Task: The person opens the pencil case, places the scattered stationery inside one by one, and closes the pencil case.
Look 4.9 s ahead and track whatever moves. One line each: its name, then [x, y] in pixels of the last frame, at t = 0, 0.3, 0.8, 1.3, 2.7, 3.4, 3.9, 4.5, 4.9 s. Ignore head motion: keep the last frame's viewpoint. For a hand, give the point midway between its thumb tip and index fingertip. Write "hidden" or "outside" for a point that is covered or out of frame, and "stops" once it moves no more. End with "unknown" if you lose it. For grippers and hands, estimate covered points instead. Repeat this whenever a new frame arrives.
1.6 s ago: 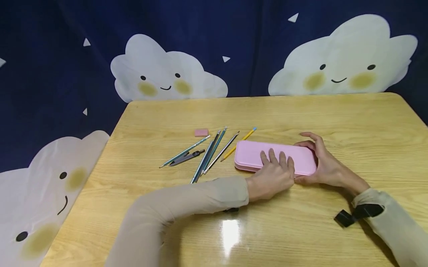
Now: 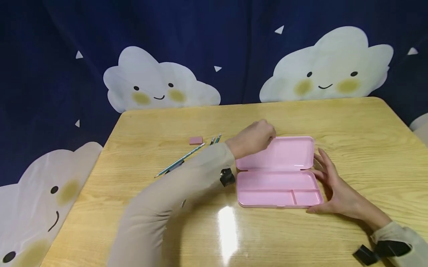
left hand: [268, 139] [268, 138] [264, 142] [269, 143] [194, 161] [179, 165] stops
right hand: [315, 180] [315, 182] [313, 183] [313, 182] [317, 168] [325, 170] stops

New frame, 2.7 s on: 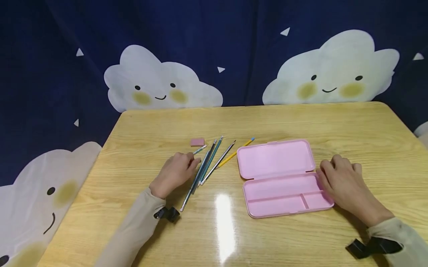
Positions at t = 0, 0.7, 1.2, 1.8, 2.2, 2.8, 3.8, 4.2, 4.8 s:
light teal patterned pencil: [197, 152] [184, 160] [184, 161] [185, 159] [184, 159] [189, 157] [224, 157] [236, 161] [246, 162]
left hand: [196, 164] [180, 167] [180, 167] [181, 166] [181, 166] [184, 165] [216, 165] [227, 167] [236, 167]
right hand: [322, 173] [331, 175] stops

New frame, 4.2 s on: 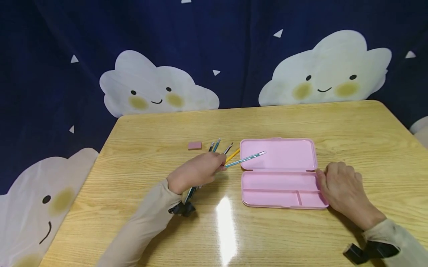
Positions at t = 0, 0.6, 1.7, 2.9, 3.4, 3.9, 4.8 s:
light teal patterned pencil: [233, 164] [243, 164] [255, 171] [277, 181] [284, 185] stops
left hand: [225, 170] [234, 170] [246, 173] [264, 184] [272, 186] [275, 185] [276, 184]

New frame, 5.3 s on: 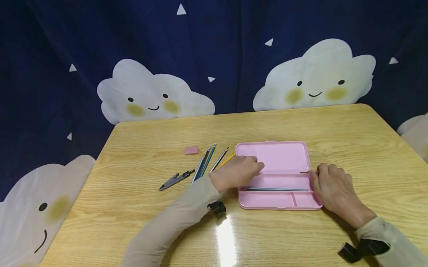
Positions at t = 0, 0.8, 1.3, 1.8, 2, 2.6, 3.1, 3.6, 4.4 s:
black and silver pencil: [215, 165] hidden hidden [222, 156] [220, 159] [221, 160] [226, 157] [247, 161] [278, 179]
left hand: [259, 172] [243, 164] [234, 164] [217, 167] [216, 171] [215, 173] [222, 165] [246, 163] [272, 182]

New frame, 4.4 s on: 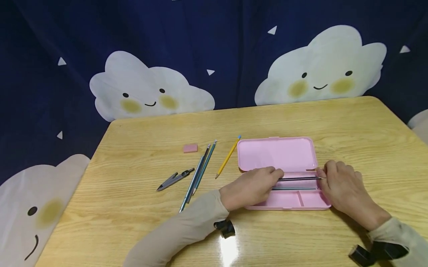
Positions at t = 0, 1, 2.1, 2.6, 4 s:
black and silver pencil: [286, 179] [278, 184] [283, 188] stops
left hand: [276, 181] [272, 185] [270, 189] [274, 185] [230, 160]

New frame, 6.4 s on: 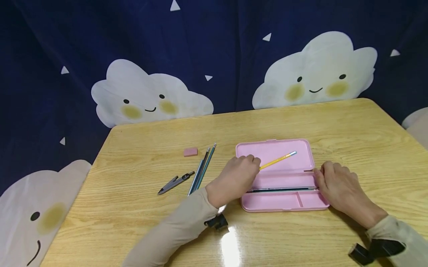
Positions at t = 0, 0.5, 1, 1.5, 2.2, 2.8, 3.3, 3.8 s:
yellow pencil with blue eraser: [265, 166] [276, 180] [283, 185] stops
left hand: [253, 170] [264, 183] [273, 186] [274, 187] [271, 184] [267, 177] [252, 164] [216, 151]

